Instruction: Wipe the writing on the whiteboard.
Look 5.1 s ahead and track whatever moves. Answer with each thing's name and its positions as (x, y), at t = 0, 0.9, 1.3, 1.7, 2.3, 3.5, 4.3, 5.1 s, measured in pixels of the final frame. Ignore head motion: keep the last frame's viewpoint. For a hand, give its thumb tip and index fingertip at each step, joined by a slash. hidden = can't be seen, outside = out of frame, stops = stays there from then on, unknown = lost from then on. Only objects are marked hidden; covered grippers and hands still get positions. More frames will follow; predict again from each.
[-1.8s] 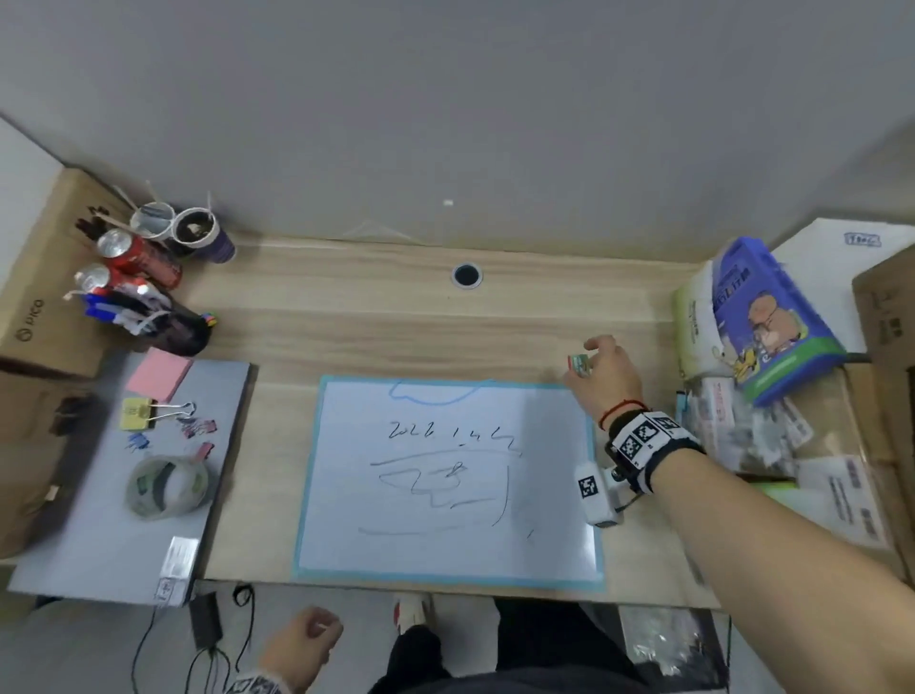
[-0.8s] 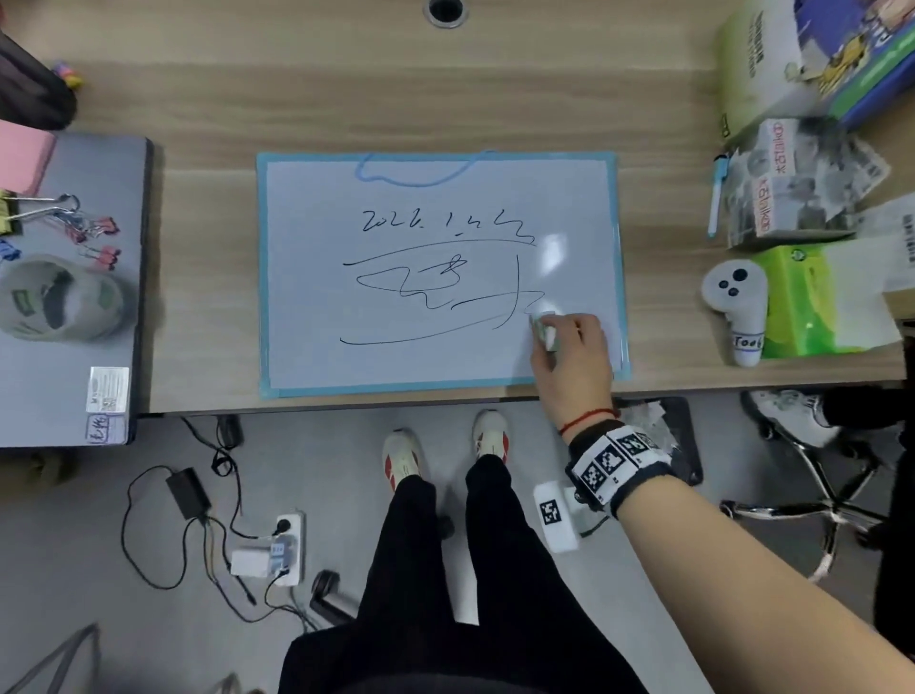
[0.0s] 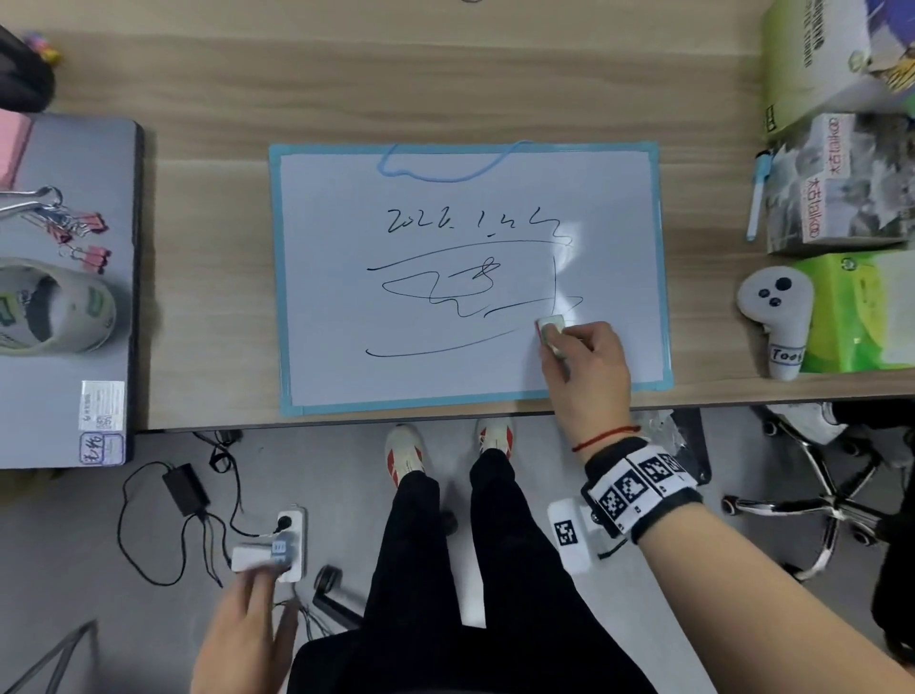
small green whiteboard eraser: hidden (508, 324) (527, 298) (515, 286) (513, 275) (370, 346) (439, 280) (595, 308)

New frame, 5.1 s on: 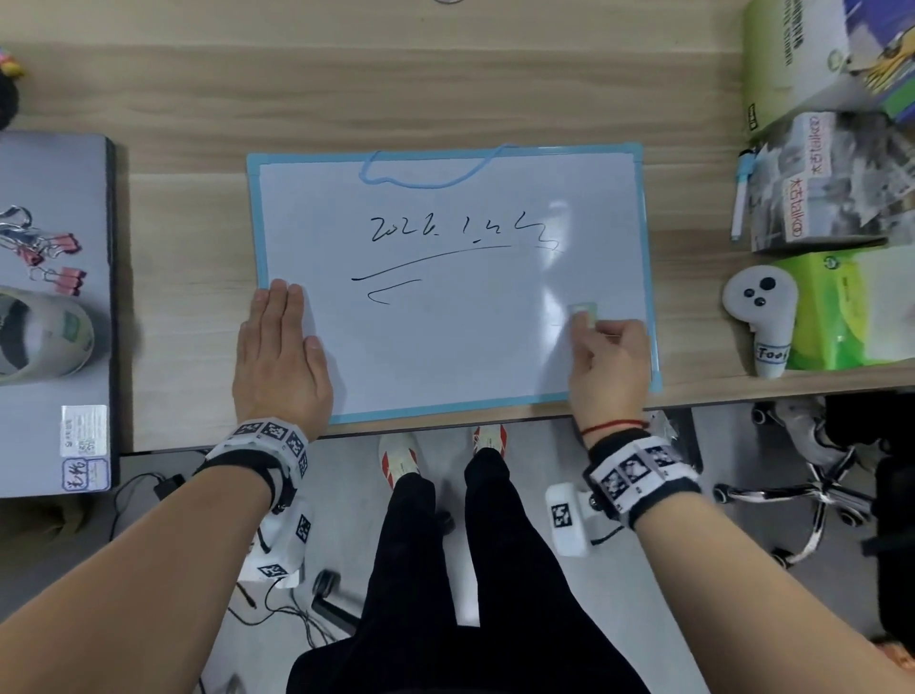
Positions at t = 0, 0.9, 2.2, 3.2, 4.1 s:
small green whiteboard eraser: (583, 313) (480, 246) (431, 242) (371, 215) (368, 309)
right hand: (576, 331)/(578, 334) (481, 257)/(489, 264) (432, 251)/(452, 263) (376, 228)/(398, 232) (366, 313)/(390, 317)

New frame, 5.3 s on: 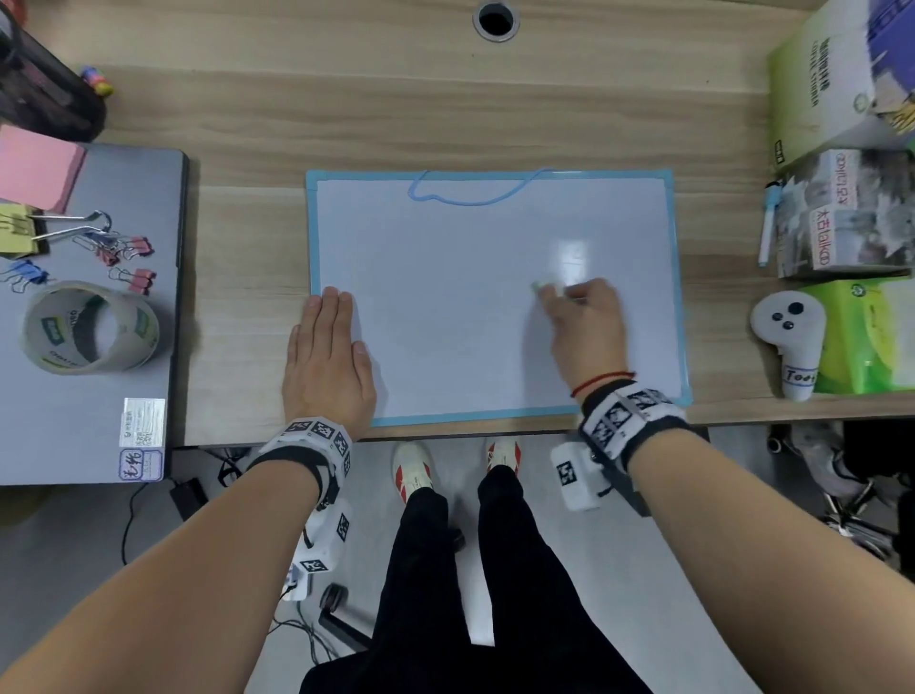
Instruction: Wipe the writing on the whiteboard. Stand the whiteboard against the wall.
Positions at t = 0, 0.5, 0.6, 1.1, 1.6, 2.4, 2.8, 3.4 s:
small green whiteboard eraser: (548, 291) (621, 297) (661, 289) (712, 252) (796, 92) outside outside outside
blue-framed whiteboard: (497, 293) (497, 293) (493, 298) (520, 287) (571, 85) outside stops
left hand: (351, 345)/(338, 299) (356, 325)/(297, 283) (363, 315)/(289, 282) (380, 242)/(310, 285) outside/(329, 35) outside outside outside
right hand: (546, 293)/(553, 302) (604, 314)/(636, 286) (639, 299)/(669, 289) (699, 254)/(696, 283) (782, 93)/(751, 134) outside outside outside

